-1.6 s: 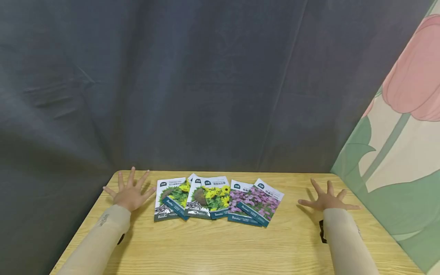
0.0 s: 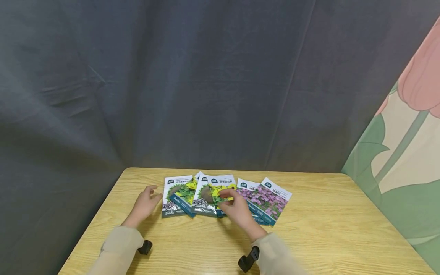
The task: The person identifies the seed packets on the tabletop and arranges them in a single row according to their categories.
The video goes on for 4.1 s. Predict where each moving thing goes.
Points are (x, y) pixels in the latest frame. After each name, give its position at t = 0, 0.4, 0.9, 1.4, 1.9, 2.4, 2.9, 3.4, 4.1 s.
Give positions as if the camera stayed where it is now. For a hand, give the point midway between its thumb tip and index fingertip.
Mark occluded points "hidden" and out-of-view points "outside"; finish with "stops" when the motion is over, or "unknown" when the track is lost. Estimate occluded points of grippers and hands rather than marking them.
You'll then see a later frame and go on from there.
white seed packet with sunflower head: (176, 196) (176, 196) (176, 196) (176, 195) (169, 190) (159, 193) (157, 195) (162, 200) (155, 221)
left hand: (164, 190) (166, 195) (164, 199) (168, 200) (163, 193) (152, 192) (147, 192) (149, 202) (146, 210)
right hand: (224, 199) (196, 215) (183, 217) (184, 215) (184, 213) (178, 215) (176, 213) (179, 214) (175, 235)

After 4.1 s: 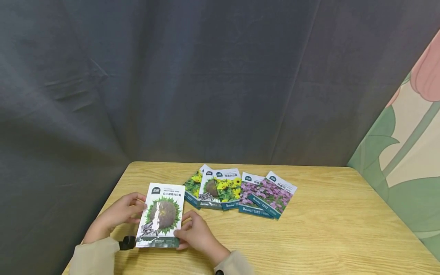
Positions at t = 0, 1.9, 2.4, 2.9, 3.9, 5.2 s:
white seed packet with sunflower head: (162, 215) (145, 241) stops
right hand: (181, 228) (165, 250) (164, 252) (164, 252) (204, 208) (222, 202)

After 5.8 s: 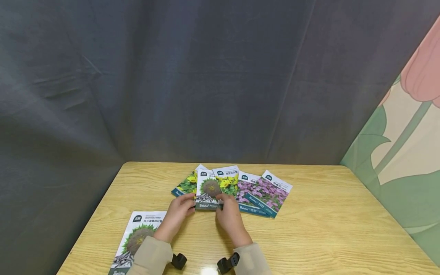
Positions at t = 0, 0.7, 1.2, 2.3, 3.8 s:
white seed packet with sunflower head: (209, 189) (207, 192) (205, 193) (202, 211) (182, 240)
left hand: (199, 198) (202, 201) (198, 200) (190, 211) (173, 216)
right hand: (222, 203) (222, 205) (223, 202) (223, 200) (206, 225)

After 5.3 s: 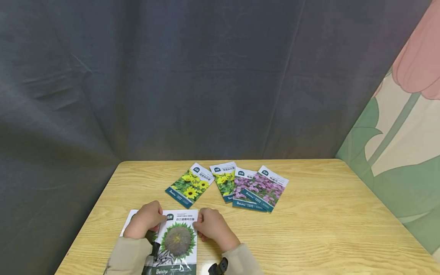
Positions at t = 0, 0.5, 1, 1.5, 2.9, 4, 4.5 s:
yellow flower seed packet: (190, 185) (190, 185) (190, 185) (190, 185) (191, 184) (196, 192) (204, 199)
left hand: (168, 218) (168, 215) (171, 202) (173, 191) (176, 189) (184, 196) (190, 197)
right hand: (201, 227) (201, 225) (204, 213) (211, 197) (208, 188) (217, 194) (226, 196)

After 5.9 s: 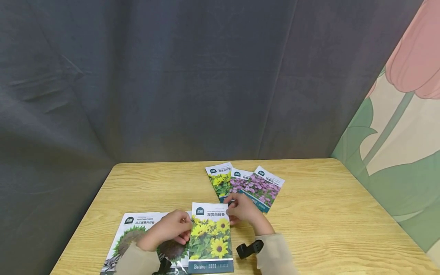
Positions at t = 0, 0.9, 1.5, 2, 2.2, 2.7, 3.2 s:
left hand: (198, 228) (195, 235) (196, 234) (203, 219) (205, 213) (207, 198) unknown
right hand: (229, 208) (226, 214) (226, 213) (225, 211) (225, 209) (225, 199) unknown

